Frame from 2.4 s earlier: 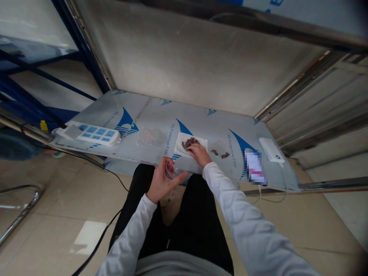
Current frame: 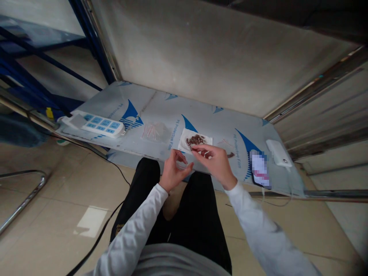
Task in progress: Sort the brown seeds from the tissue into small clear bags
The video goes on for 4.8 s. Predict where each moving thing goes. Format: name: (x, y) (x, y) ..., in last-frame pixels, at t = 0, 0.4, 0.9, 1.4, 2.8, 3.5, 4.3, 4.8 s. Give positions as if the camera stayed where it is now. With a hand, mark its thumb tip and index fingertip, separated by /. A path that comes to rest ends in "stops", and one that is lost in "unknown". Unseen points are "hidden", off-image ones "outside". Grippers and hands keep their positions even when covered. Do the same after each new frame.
small clear zip bag: (181, 164) (180, 165) (177, 167) (177, 163) (197, 165) (197, 172) (203, 173) (225, 148)
left hand: (190, 164)/(182, 158) (191, 170)/(182, 158) (173, 151)/(174, 154) (170, 155)/(173, 155) (194, 157)/(192, 157) (200, 165)/(197, 164) (193, 162)/(196, 167) (152, 136)/(149, 136)
right hand: (194, 150)/(191, 146) (180, 168)/(176, 163) (191, 146)/(192, 143) (188, 145)/(188, 143) (202, 156)/(199, 156) (204, 165)/(201, 167) (211, 165)/(206, 166) (232, 142)/(240, 137)

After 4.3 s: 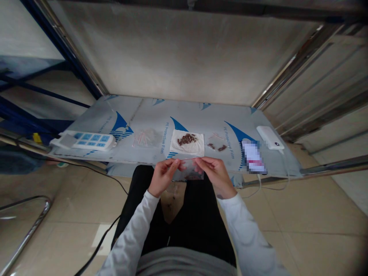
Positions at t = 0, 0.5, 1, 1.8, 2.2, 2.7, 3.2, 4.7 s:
small clear zip bag: (189, 170) (216, 142) stops
small clear zip bag: hidden hidden (172, 159) (173, 169) (174, 167) (169, 166) (172, 160) (166, 164)
left hand: (179, 161)/(184, 166) (143, 143)/(140, 143) (169, 150)/(167, 152) (180, 173)/(173, 161) (180, 169)/(177, 161) (177, 168)/(173, 164) (180, 160)/(176, 154) (174, 164)/(169, 158)
right hand: (197, 161)/(194, 163) (220, 135)/(228, 129) (172, 150)/(171, 149) (182, 163)/(175, 162) (182, 160)/(178, 159) (192, 140)/(187, 139) (185, 140)/(184, 137) (195, 142)/(192, 138)

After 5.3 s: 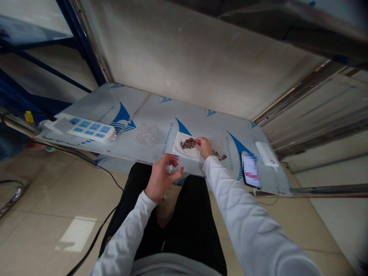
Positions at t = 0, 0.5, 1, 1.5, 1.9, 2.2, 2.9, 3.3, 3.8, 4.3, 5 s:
small clear zip bag: (172, 169) (177, 167) (178, 169) (179, 172) (180, 167) (183, 166) (186, 174) (188, 178) (191, 179) (191, 167) (218, 150)
left hand: (181, 168)/(176, 162) (183, 169)/(179, 161) (188, 174)/(180, 162) (175, 159)/(174, 161) (180, 162)/(179, 163) (182, 163)/(181, 162) (188, 170)/(186, 170) (190, 167)/(191, 173) (190, 166)/(190, 175) (189, 164)/(186, 168) (150, 142)/(144, 139)
right hand: (197, 144)/(193, 142) (188, 156)/(185, 151) (189, 168)/(182, 161) (187, 166)/(186, 155) (188, 164)/(186, 161) (187, 164)/(186, 161) (194, 170)/(191, 172) (194, 171)/(192, 171) (196, 164)/(194, 165) (216, 147)/(211, 150) (231, 148)/(239, 147)

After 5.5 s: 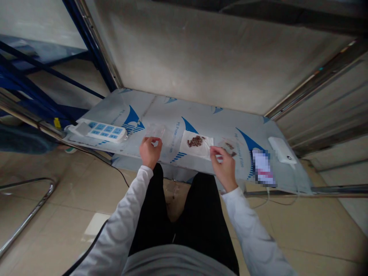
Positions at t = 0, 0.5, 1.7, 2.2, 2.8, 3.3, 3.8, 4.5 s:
small clear zip bag: (155, 141) (177, 155) (196, 176) (178, 172) (178, 169) (185, 168) (177, 168) (172, 167)
left hand: (159, 140)/(159, 139) (176, 155)/(176, 150) (202, 198)/(196, 155) (188, 173)/(182, 167) (187, 170)/(182, 165) (192, 171)/(190, 161) (185, 167)/(180, 162) (181, 166)/(176, 161)
right hand: (211, 152)/(209, 148) (180, 145)/(179, 144) (193, 180)/(190, 172) (200, 145)/(200, 142) (202, 143)/(199, 141) (187, 167)/(184, 162) (190, 152)/(188, 151) (195, 146)/(193, 145)

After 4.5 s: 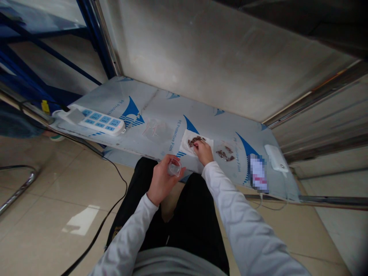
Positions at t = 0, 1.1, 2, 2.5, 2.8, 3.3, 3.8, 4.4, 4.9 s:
small clear zip bag: (174, 168) (182, 159) (187, 160) (174, 164) (175, 164) (186, 164) (194, 166) (191, 170) (199, 173)
left hand: (183, 168)/(178, 162) (189, 159)/(185, 154) (193, 161)/(191, 155) (181, 163)/(178, 159) (182, 163)/(178, 159) (193, 166)/(191, 159) (193, 159)/(189, 158) (196, 158)/(192, 160) (203, 167)/(200, 166)
right hand: (196, 147)/(193, 145) (203, 147)/(201, 145) (195, 158)/(192, 155) (190, 146)/(190, 146) (194, 145)/(193, 145) (186, 164)/(185, 167) (200, 162)/(198, 155) (199, 158)/(194, 161) (205, 166)/(200, 170)

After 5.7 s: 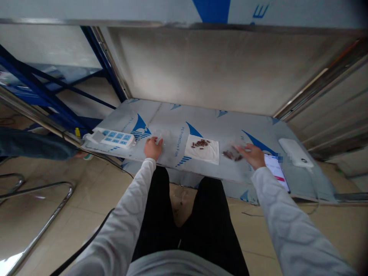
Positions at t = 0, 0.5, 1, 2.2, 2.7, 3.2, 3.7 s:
small clear zip bag: hidden (163, 145) (182, 158) (180, 172) (178, 173) (182, 164) (192, 160)
left hand: (161, 140)/(158, 139) (166, 143)/(167, 142) (182, 153)/(178, 149) (190, 173)/(186, 167) (191, 175)/(185, 167) (194, 165)/(186, 159) (200, 161)/(193, 153)
right hand: (235, 146)/(243, 145) (212, 151)/(211, 145) (189, 156)/(186, 155) (197, 155)/(196, 152) (203, 144)/(200, 143) (204, 143)/(202, 141) (195, 155)/(195, 150)

